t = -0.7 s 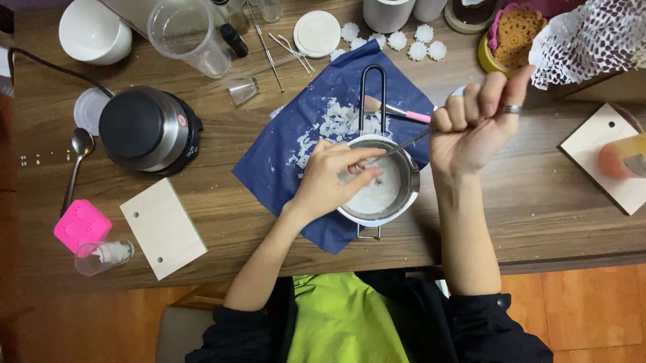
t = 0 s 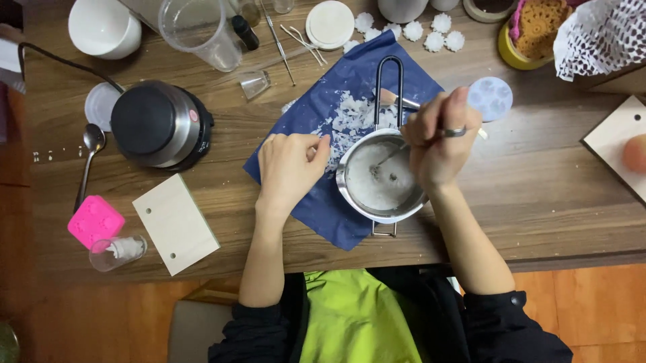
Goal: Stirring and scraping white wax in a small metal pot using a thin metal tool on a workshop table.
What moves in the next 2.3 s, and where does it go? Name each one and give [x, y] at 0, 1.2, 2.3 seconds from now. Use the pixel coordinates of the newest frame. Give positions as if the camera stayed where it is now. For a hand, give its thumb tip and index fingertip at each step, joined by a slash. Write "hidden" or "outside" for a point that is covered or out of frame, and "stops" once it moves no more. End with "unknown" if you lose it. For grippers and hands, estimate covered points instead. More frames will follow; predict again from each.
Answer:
left hand: [326, 136]/[318, 162] [383, 154]/[383, 162] [389, 153]/[386, 162]
right hand: [471, 88]/[429, 133] [412, 115]/[391, 160] [424, 131]/[399, 167]

